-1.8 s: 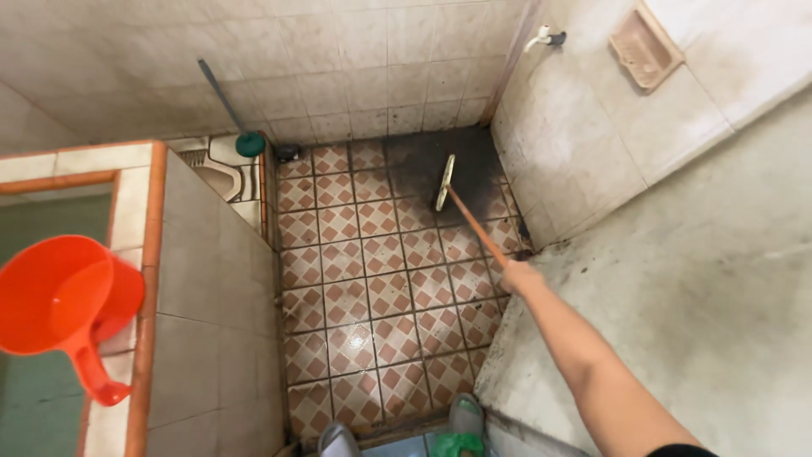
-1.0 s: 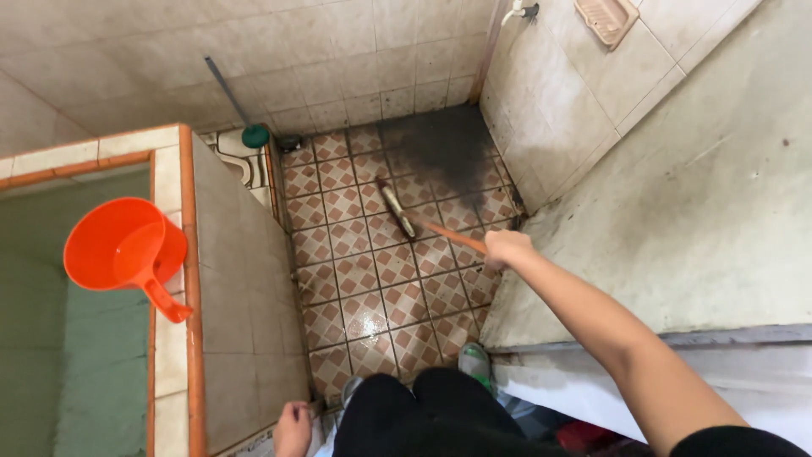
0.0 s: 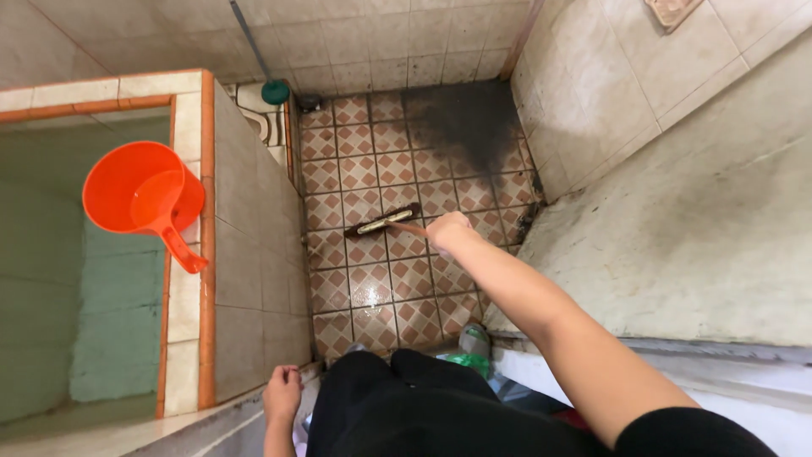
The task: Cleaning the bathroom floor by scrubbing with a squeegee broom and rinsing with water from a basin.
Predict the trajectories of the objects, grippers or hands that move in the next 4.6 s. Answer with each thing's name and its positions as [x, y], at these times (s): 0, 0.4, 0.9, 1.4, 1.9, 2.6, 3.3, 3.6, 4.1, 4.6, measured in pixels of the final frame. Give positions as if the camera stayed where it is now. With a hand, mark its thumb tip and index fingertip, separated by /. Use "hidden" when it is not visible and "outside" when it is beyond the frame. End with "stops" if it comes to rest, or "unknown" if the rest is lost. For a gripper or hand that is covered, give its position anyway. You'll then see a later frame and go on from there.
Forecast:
squeegee broom with orange handle: [403, 227] [402, 225] [401, 224] [405, 221] [405, 225] [409, 226] [410, 227] [411, 227] [417, 232] [422, 247]
left hand: [295, 367]/[296, 366] [300, 364]/[301, 364] [301, 364]/[301, 365] [300, 363]/[301, 363] [303, 360]/[304, 363] [303, 358]/[302, 360] [305, 360]/[305, 361] [305, 360]/[306, 361] [308, 359]/[308, 360] [315, 349]/[314, 350]
right hand: [450, 250]/[445, 241] [450, 250]/[444, 243] [450, 249]/[445, 242] [455, 248]/[450, 241] [462, 256]/[455, 248] [461, 259]/[456, 249] [466, 259]/[459, 251] [472, 265]/[462, 253] [481, 268]/[480, 267] [504, 322]/[513, 335]

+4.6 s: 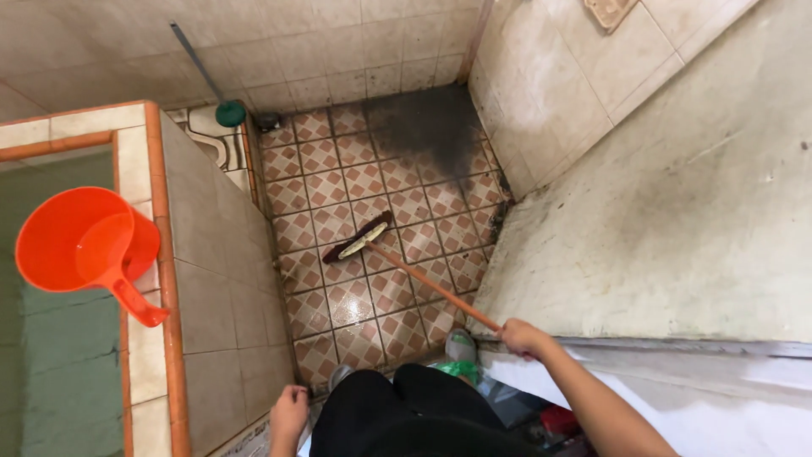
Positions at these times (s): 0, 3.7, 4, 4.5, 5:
squeegee broom with orange handle: [406, 268] [449, 154] [449, 156] [448, 153] [453, 159]
right hand: [495, 337]/[505, 349] [453, 228]/[460, 223] [481, 235]/[485, 231] [477, 222]/[480, 213] [514, 235]/[509, 214]

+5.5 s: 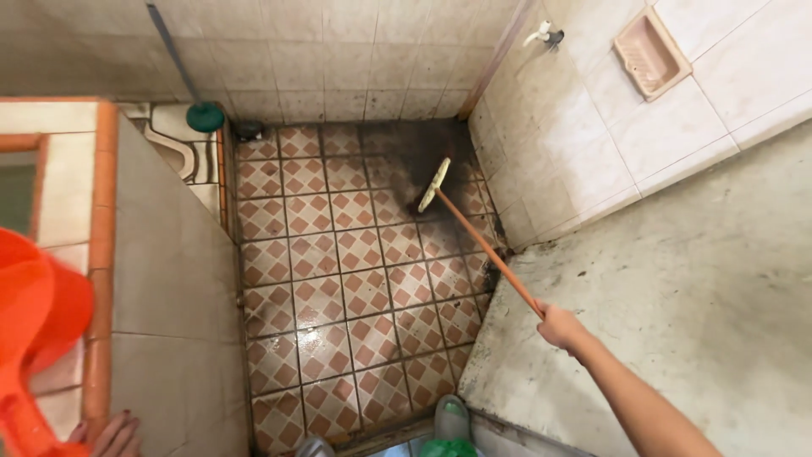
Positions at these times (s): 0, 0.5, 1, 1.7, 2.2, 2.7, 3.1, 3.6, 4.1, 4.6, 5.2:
squeegee broom with orange handle: [467, 226] [468, 260] [463, 284] [471, 290] [465, 291] stops
left hand: [116, 428]/[111, 395] outside/[152, 432] outside outside outside outside outside outside stops
right hand: [543, 328]/[534, 301] [533, 343]/[522, 319] [493, 324]/[502, 327] [491, 319]/[486, 319] [474, 319]/[472, 320] [472, 322]/[469, 324] [469, 330]/[465, 329] [472, 332]/[466, 332] [471, 334]/[466, 335] stops

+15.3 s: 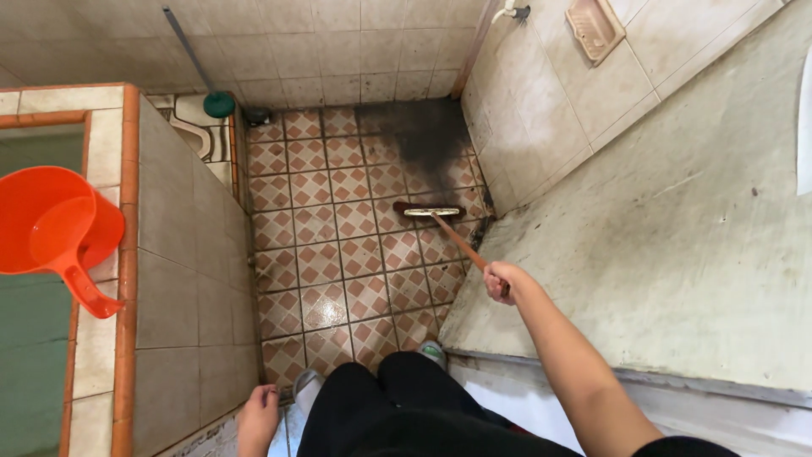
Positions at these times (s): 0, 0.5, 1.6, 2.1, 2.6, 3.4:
squeegee broom with orange handle: [450, 231] [448, 232] [435, 232] [423, 232] stops
right hand: [482, 276]/[494, 274] [474, 272]/[484, 274] [460, 281]/[475, 281] [441, 269]/[449, 272] [441, 279]/[447, 282] [441, 280]/[445, 283]

